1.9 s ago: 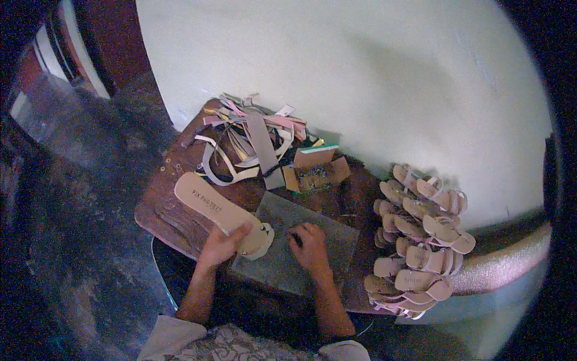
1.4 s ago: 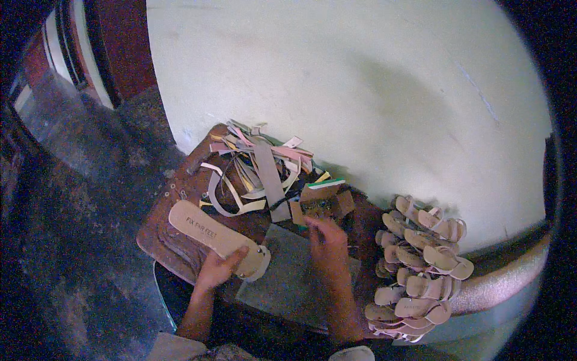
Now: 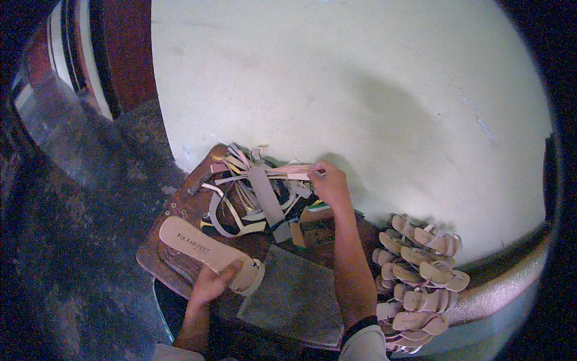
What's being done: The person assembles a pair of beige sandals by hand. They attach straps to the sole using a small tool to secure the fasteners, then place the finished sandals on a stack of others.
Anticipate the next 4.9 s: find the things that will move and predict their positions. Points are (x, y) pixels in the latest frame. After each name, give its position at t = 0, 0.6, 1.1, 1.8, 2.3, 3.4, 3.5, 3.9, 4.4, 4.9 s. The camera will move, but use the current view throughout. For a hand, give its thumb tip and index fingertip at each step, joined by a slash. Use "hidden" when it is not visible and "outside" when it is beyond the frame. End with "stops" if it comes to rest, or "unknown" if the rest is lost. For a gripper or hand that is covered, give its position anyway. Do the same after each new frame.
beige sandal with printed sole: (212, 253) (234, 263) (262, 282) (264, 295) (281, 307) (277, 303) (277, 303) (277, 304) (246, 282) (246, 287)
beige sandal strap: (287, 174) (335, 236) (322, 298) (343, 306) (348, 304) (344, 293) (343, 294) (341, 292) (293, 249) (295, 256)
left hand: (238, 266)/(237, 258) (263, 280)/(263, 273) (287, 303)/(283, 289) (286, 314)/(281, 295) (301, 328)/(299, 311) (295, 319)/(297, 311) (295, 319)/(297, 310) (289, 315)/(287, 304) (259, 289)/(258, 284) (259, 293)/(257, 287)
right hand: (312, 174)/(314, 170) (357, 261)/(364, 253) (339, 323)/(348, 311) (367, 310)/(371, 306) (321, 311)/(324, 301) (311, 317)/(317, 301) (310, 317)/(317, 301) (309, 317)/(316, 298) (315, 299)/(317, 293) (295, 284)/(295, 278)

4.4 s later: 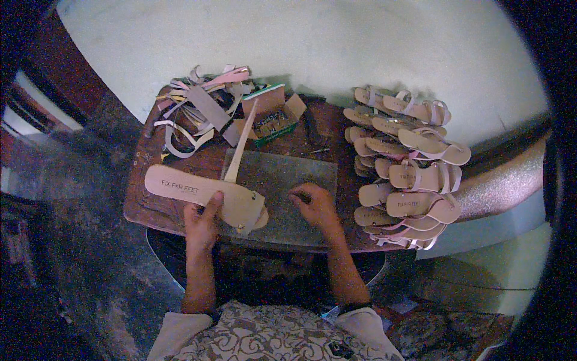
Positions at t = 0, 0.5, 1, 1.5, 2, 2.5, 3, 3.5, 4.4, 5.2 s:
beige sandal with printed sole: (206, 192) (206, 197) (232, 197) (251, 195) (252, 200) (250, 198) (255, 193) (259, 198) (253, 194) (225, 188)
beige sandal strap: (242, 144) (244, 150) (286, 155) (319, 157) (321, 156) (322, 159) (331, 166) (323, 201) (320, 180) (247, 188)
left hand: (219, 195)/(220, 192) (220, 200)/(219, 195) (251, 206)/(252, 200) (276, 209)/(275, 200) (277, 213)/(276, 202) (273, 210)/(271, 199) (275, 210)/(276, 200) (275, 212)/(275, 201) (270, 208)/(270, 198) (221, 186)/(234, 171)
right hand: (293, 197)/(293, 189) (267, 186)/(266, 179) (288, 200)/(288, 192) (298, 217)/(300, 207) (296, 214)/(301, 206) (291, 207)/(303, 191) (289, 206)/(298, 195) (290, 207)/(309, 204) (282, 203)/(286, 192) (266, 216)/(269, 209)

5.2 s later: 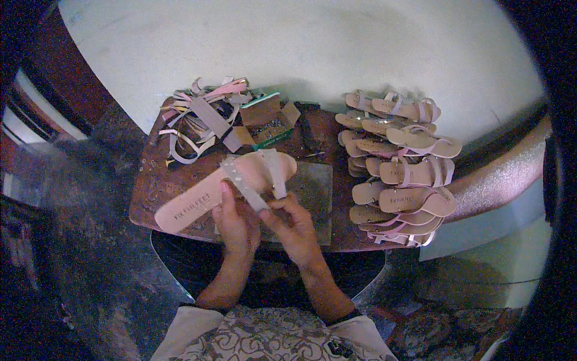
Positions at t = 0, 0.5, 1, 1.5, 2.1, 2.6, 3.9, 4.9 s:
beige sandal with printed sole: (225, 188) (274, 215) (248, 186) (251, 205) (256, 213) (261, 219) (260, 213) (245, 188)
beige sandal strap: (245, 187) (273, 220) (271, 222) (282, 224) (282, 224) (283, 229) (279, 216) (258, 188)
left hand: (221, 185)/(233, 172) (225, 214)/(243, 199) (231, 194)/(231, 188) (249, 217)/(234, 200) (249, 219)/(246, 203) (255, 227)/(253, 209) (254, 220)/(254, 198) (238, 195)/(235, 180)
right hand: (264, 213)/(266, 207) (296, 221)/(299, 209) (287, 222)/(291, 212) (286, 200)/(292, 184) (285, 207)/(281, 202) (281, 216)/(281, 209) (285, 194)/(284, 190) (273, 135)/(274, 129)

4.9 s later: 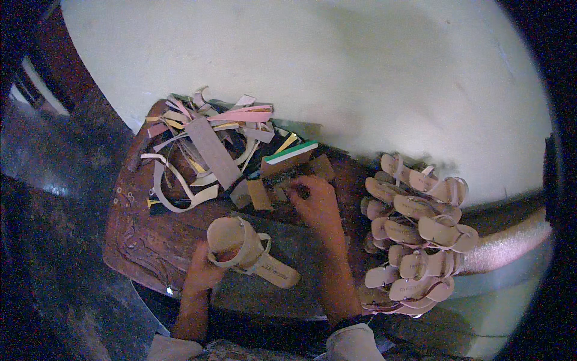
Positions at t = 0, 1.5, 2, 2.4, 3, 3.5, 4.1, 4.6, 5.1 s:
beige sandal with printed sole: (248, 252) (249, 258) (257, 266) (266, 287) (258, 278) (259, 261) (258, 255) (258, 257) (263, 270)
beige sandal strap: (264, 254) (267, 262) (277, 271) (290, 307) (275, 283) (278, 267) (278, 262) (278, 263) (285, 276)
left hand: (238, 259)/(236, 238) (239, 265)/(238, 247) (248, 275)/(240, 249) (269, 297)/(262, 273) (248, 282)/(240, 261) (251, 268)/(252, 252) (252, 263)/(252, 247) (252, 266)/(252, 247) (254, 281)/(252, 259)
right hand: (292, 191)/(293, 182) (294, 197)/(296, 191) (297, 279)/(300, 270) (299, 306)/(306, 299) (330, 261)/(332, 259) (314, 181)/(317, 178) (300, 197)/(301, 191) (303, 189)/(306, 188) (312, 239)/(314, 237)

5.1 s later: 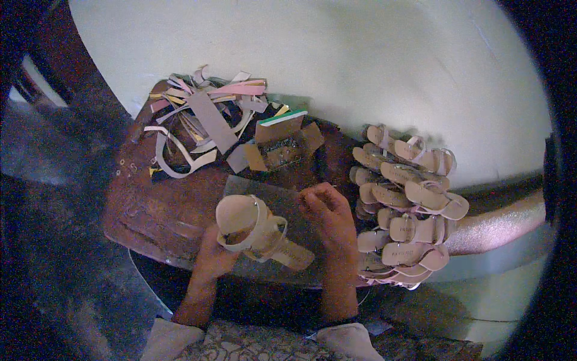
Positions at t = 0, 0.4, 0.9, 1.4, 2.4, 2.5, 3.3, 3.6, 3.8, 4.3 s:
beige sandal with printed sole: (259, 231) (266, 244) (269, 251) (271, 255) stops
beige sandal strap: (279, 237) (290, 256) (294, 272) stops
left hand: (250, 243)/(248, 221) (265, 253)/(260, 230) (271, 264)/(264, 240) (282, 268)/(272, 244) (283, 269)/(275, 245) (283, 269)/(275, 244) (278, 271)/(274, 248) stops
right hand: (304, 197)/(306, 196) (305, 258)/(311, 250) (306, 269)/(313, 260) (318, 267)/(321, 260) (310, 270)/(318, 263) (310, 270)/(318, 263) (308, 274)/(318, 268) (309, 275)/(318, 269) (308, 273)/(317, 267) (303, 269)/(319, 248)

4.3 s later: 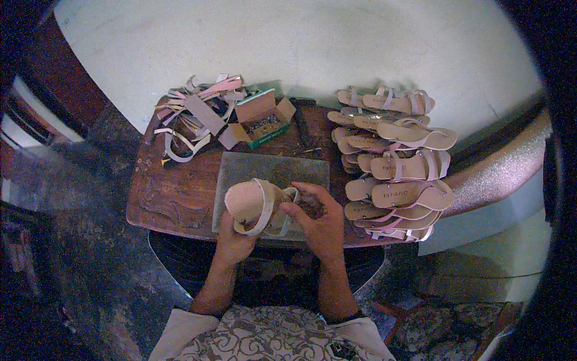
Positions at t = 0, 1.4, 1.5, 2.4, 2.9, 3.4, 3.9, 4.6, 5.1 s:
beige sandal with printed sole: (259, 209) (264, 214) (264, 215) (263, 215) (266, 214) (243, 198) (247, 202) stops
beige sandal strap: (288, 222) hidden hidden hidden hidden (267, 210) (266, 205) (257, 204) (257, 204)
left hand: (267, 219)/(259, 197) (271, 219)/(267, 203) (271, 220)/(267, 204) (264, 225)/(260, 206) (267, 227)/(264, 206) (252, 204)/(243, 190) (249, 208)/(240, 194) (218, 206)/(219, 206) (216, 215)/(215, 213)
right hand: (283, 208)/(295, 187) (284, 208)/(296, 205) (285, 209)/(296, 205) (286, 210)/(295, 208) (283, 209)/(293, 201) (259, 232)/(271, 186) (272, 233)/(274, 198) (249, 175)/(248, 155) (190, 89)/(192, 88)

